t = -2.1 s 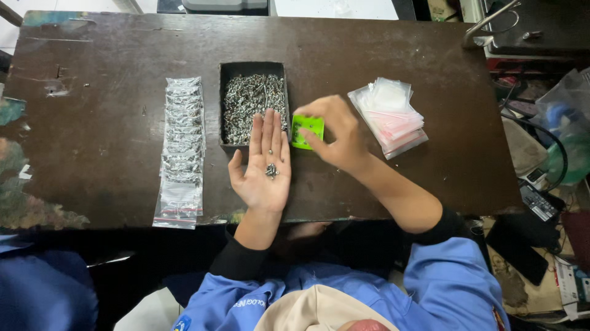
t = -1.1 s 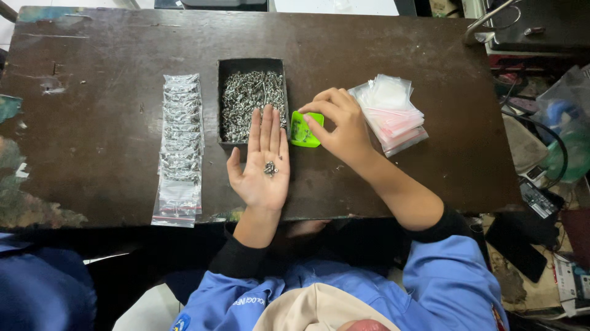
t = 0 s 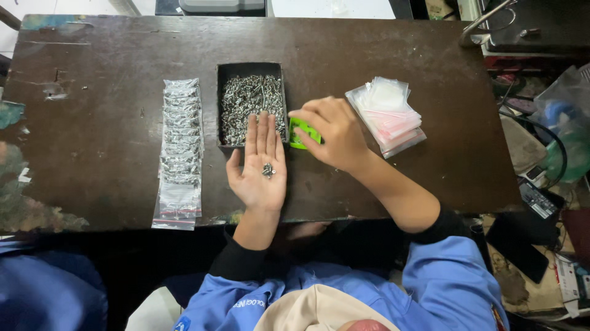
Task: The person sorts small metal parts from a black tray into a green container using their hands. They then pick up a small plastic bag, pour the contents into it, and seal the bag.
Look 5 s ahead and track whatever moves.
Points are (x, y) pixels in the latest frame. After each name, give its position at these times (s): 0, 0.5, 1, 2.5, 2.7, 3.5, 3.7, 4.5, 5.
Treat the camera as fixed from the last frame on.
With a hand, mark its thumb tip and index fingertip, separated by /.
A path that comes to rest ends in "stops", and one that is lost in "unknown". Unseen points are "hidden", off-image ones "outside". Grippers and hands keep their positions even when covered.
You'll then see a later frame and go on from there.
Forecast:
left hand: (234, 152)/(253, 116) (253, 148)/(271, 120) (256, 147)/(272, 120) (250, 147)/(269, 121) stops
right hand: (295, 129)/(292, 116) (274, 175)/(269, 167) (272, 180)/(268, 172) (272, 178)/(269, 171) (271, 176)/(269, 171) (294, 129)/(306, 127) (274, 165)/(274, 153) (275, 169)/(271, 164) (281, 152)/(276, 146)

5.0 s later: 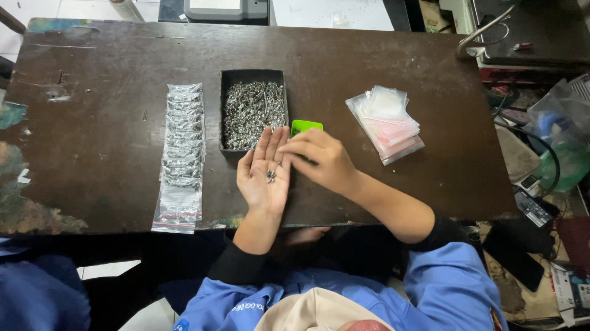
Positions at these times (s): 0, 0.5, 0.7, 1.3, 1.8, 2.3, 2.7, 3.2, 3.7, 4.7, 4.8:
left hand: (252, 153)/(269, 129) (250, 153)/(267, 129) (247, 152)/(265, 126) (238, 157)/(256, 126) (246, 152)/(256, 128) (251, 149)/(273, 128) (253, 151)/(275, 129) (261, 149)/(282, 130) (254, 149)/(275, 130) (247, 151)/(268, 132) (247, 151)/(269, 132)
right hand: (285, 156)/(280, 150) (296, 134)/(298, 127) (278, 168)/(277, 157) (280, 171)/(278, 167) (299, 134)/(297, 126) (277, 176)/(273, 172) (277, 176)/(273, 170) (279, 173)/(275, 169) (299, 139)/(308, 142) (276, 175)/(274, 169) (276, 175)/(273, 170)

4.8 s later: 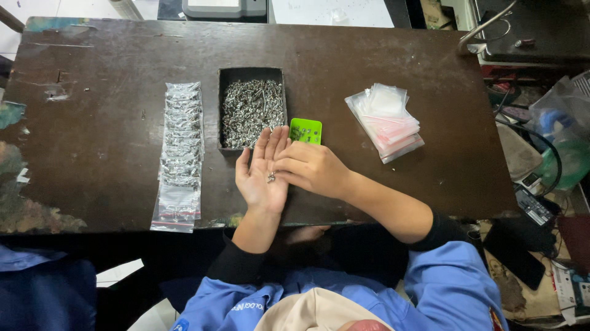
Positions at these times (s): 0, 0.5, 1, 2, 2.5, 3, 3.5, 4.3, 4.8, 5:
left hand: (245, 150)/(267, 130) (244, 150)/(264, 130) (256, 148)/(267, 129) (242, 152)/(258, 132) (247, 152)/(265, 136) (247, 151)/(265, 136) (246, 153)/(266, 137) (248, 150)/(262, 140) (236, 154)/(259, 149) (242, 152)/(262, 148)
right hand: (275, 174)/(271, 169) (299, 130)/(300, 127) (273, 175)/(271, 169) (281, 155)/(281, 143) (274, 182)/(268, 175) (286, 146)/(288, 138) (273, 178)/(269, 171) (295, 141)/(290, 138) (278, 183)/(271, 178) (275, 184)/(273, 182)

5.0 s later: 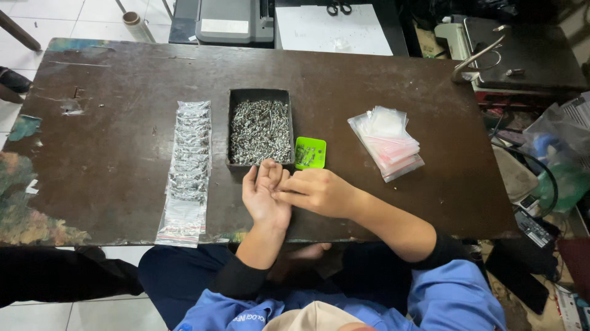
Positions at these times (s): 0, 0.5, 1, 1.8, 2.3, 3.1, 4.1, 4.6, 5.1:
handful of small metal parts: hidden hidden hidden hidden hidden hidden (263, 129) (272, 117) (269, 153)
left hand: (251, 168)/(270, 164) (253, 167)/(273, 163) (249, 166)/(268, 160) (242, 168)/(263, 166) (283, 150)/(270, 140) (283, 146)/(277, 140) (268, 130)/(270, 124) (278, 113)/(278, 106) (260, 147)/(264, 129)
right hand: (284, 199)/(282, 197) (288, 186)/(287, 179) (286, 186)/(282, 182) (304, 151)/(311, 148) (308, 145)/(306, 132) (303, 148)/(304, 144) (303, 151)/(307, 152) (303, 151)/(307, 154) (306, 144)/(301, 145)

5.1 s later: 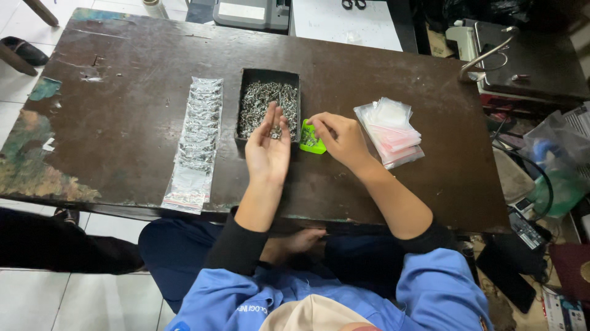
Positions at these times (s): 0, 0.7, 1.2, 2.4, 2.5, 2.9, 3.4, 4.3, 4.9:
small green plastic container: (313, 136) (313, 136) (320, 124) (323, 129) stops
handful of small metal parts: (276, 131) (265, 136) (259, 143) (288, 136) (293, 146) (297, 158) (298, 161) (292, 164) (290, 162)
left hand: (268, 124)/(273, 107) (264, 123)/(258, 106) (252, 125)/(254, 112) (286, 141)/(293, 121) (291, 149)/(298, 131) (297, 156)/(302, 136) (300, 154)/(302, 135) (292, 148)/(296, 133) (290, 149)/(299, 131)
right hand: (312, 122)/(308, 123) (328, 110)/(327, 109) (317, 145)/(318, 108) (320, 127)/(316, 118) (309, 143)/(305, 136) (302, 151)/(303, 144) (303, 153)/(297, 140) (299, 149)/(298, 140) (314, 133)/(317, 127)

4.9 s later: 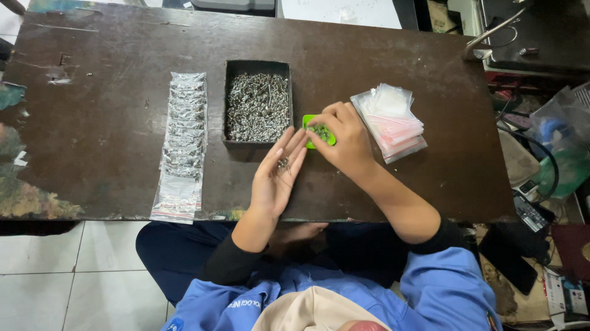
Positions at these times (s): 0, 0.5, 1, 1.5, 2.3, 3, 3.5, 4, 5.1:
left hand: (282, 150)/(292, 128) (272, 150)/(288, 125) (275, 150)/(289, 126) (269, 151)/(288, 125) (274, 150)/(296, 128) (267, 148)/(293, 130) (254, 150)/(280, 126) (252, 150)/(276, 125) (250, 152)/(275, 122)
right hand: (307, 131)/(310, 124) (288, 167)/(285, 162) (290, 164)/(286, 158) (310, 130)/(305, 120) (288, 163)/(285, 156) (300, 146)/(295, 140) (290, 169)/(287, 162) (282, 182)/(278, 173) (287, 162)/(287, 155)

